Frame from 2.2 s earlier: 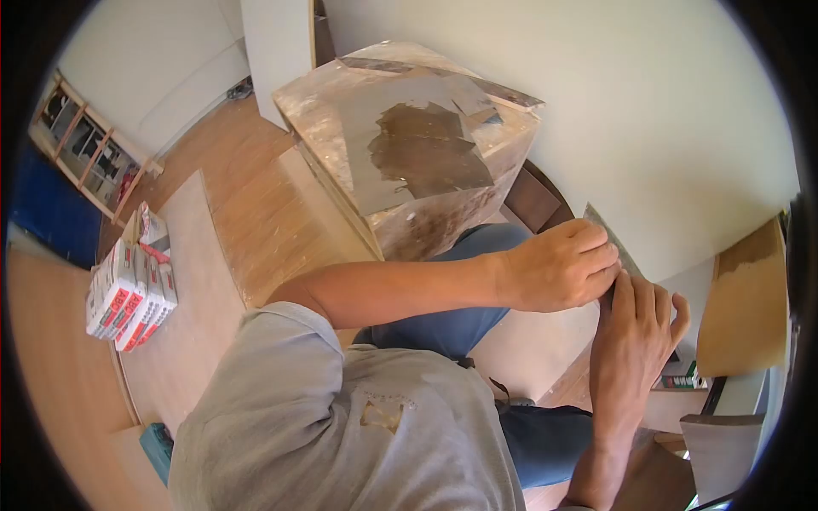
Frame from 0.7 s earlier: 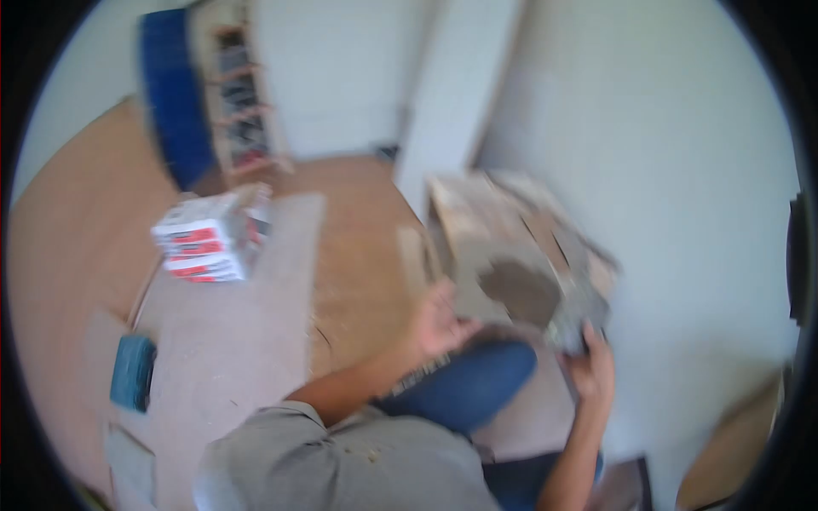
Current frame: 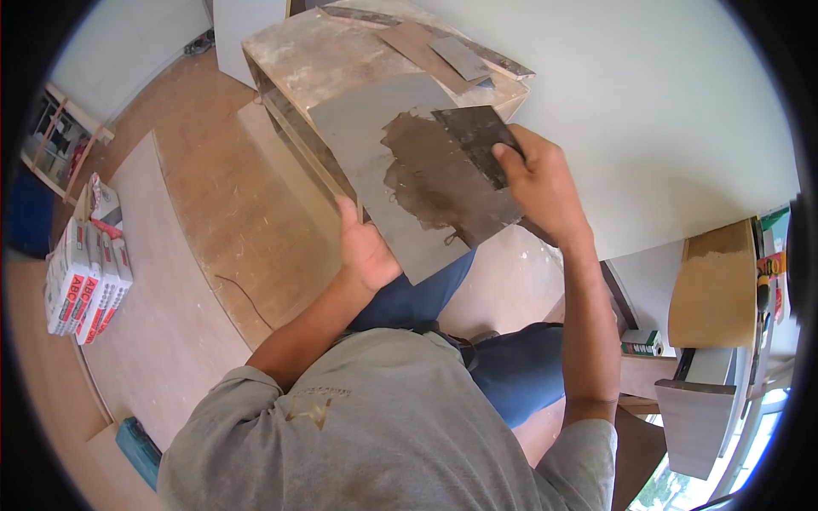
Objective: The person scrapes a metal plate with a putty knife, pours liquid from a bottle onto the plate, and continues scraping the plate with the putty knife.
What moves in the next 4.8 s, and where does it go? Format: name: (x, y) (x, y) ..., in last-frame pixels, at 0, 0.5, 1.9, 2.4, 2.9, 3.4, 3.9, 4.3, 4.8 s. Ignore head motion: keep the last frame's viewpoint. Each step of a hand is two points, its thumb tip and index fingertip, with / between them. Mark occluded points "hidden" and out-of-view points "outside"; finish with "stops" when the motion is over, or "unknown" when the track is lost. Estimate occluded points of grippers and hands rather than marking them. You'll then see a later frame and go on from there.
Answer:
gray plate smeared with brown paste: (415, 172) (410, 171) (405, 154) (411, 152) (408, 149) (424, 143) (422, 143) (414, 141) (408, 144)
flat dark putty knife: (483, 143) (448, 148) (434, 174) (456, 192) (509, 222) (474, 229) (497, 189) (478, 207) (473, 181)
left hand: (343, 189)/(411, 178) (405, 174)/(445, 165) (406, 146)/(443, 130) (436, 144)/(467, 133) (426, 141)/(459, 132) (429, 140)/(468, 130) (422, 135)/(464, 120) (419, 135)/(457, 124) (420, 139)/(447, 125)
right hand: (499, 144)/(499, 139) (465, 154)/(460, 146) (471, 186)/(452, 170) (494, 217)/(463, 185) (532, 249)/(513, 208) (499, 247)/(483, 221) (526, 214)/(506, 178) (509, 234)/(487, 206) (511, 190)/(484, 166)

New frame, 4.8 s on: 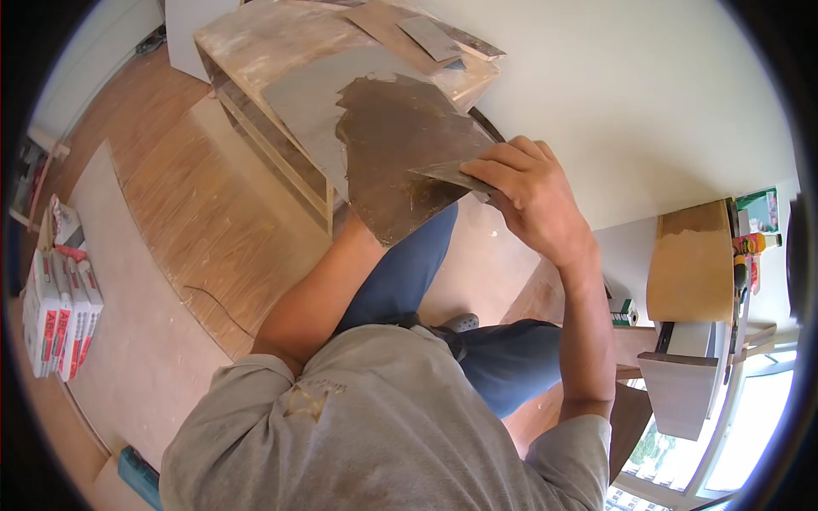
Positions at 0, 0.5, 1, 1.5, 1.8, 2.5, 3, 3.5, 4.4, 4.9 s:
gray plate smeared with brown paste: (381, 135) (387, 135) (346, 161) (319, 162) (312, 165) (332, 135) hidden hidden hidden hidden
flat dark putty knife: (458, 176) (518, 138) (447, 135) (360, 187) (310, 217) (415, 127) (349, 135) (335, 123) (314, 159) (338, 159)
left hand: (395, 130)/(423, 113) (387, 140)/(415, 120) (336, 166)/(366, 141) (311, 150)/(339, 122) (306, 156)/(335, 126) (304, 114)/(339, 94) unknown
right hand: (498, 185)/(471, 161) (550, 160)/(537, 138) (467, 134)/(454, 120) (399, 177)/(374, 161) (341, 197)/(323, 193) (452, 128)/(432, 114) (388, 137)/(363, 124) (381, 128)/(349, 112) (357, 147)/(318, 145) (375, 171)/(343, 151)

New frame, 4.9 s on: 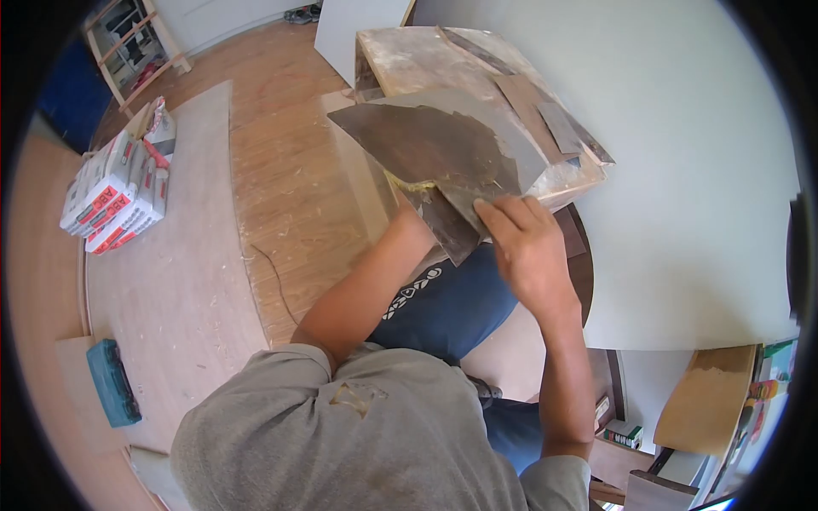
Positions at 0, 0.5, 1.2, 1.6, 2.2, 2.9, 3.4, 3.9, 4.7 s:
flat dark putty knife: (473, 207) (440, 156) (450, 159) (494, 171) (463, 208) (504, 187) (527, 182) (498, 201) (486, 231)
right hand: (497, 229)/(481, 203) (480, 155)/(458, 140) (492, 164)/(460, 148) (529, 188)/(507, 166) (497, 218)/(479, 201) (529, 212)/(517, 186) (553, 207)/(544, 183) (526, 225)/(513, 209) (511, 264)/(496, 233)

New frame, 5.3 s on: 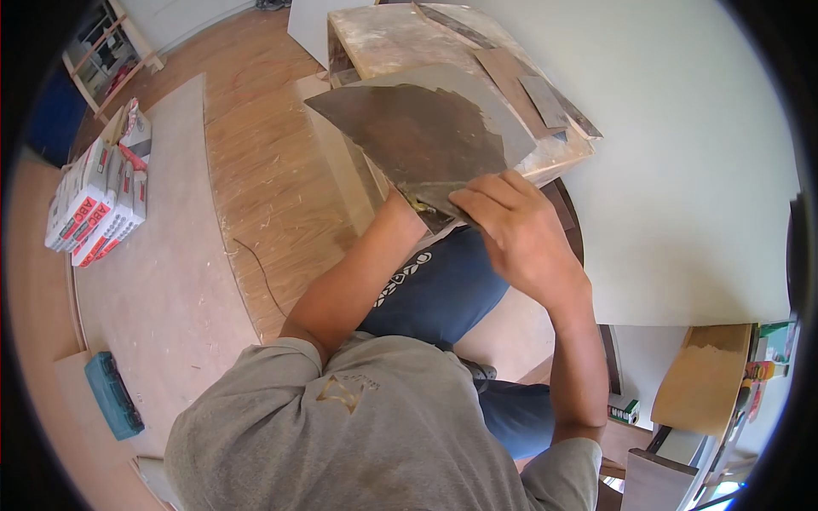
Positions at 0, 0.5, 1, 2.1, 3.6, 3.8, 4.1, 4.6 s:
gray plate smeared with brown paste: hidden hidden (402, 140) (391, 138) (417, 152) hidden hidden hidden
flat dark putty knife: (445, 198) (568, 160) (478, 147) (415, 182) (477, 186) (474, 192) (469, 192) (490, 207)
right hand: (488, 219)/(464, 192) (578, 178)/(572, 165) (510, 167)/(492, 143) (435, 196)/(390, 183) (507, 215)/(496, 188) (500, 217)/(489, 194) (494, 228)/(483, 199) (524, 234)/(509, 201)

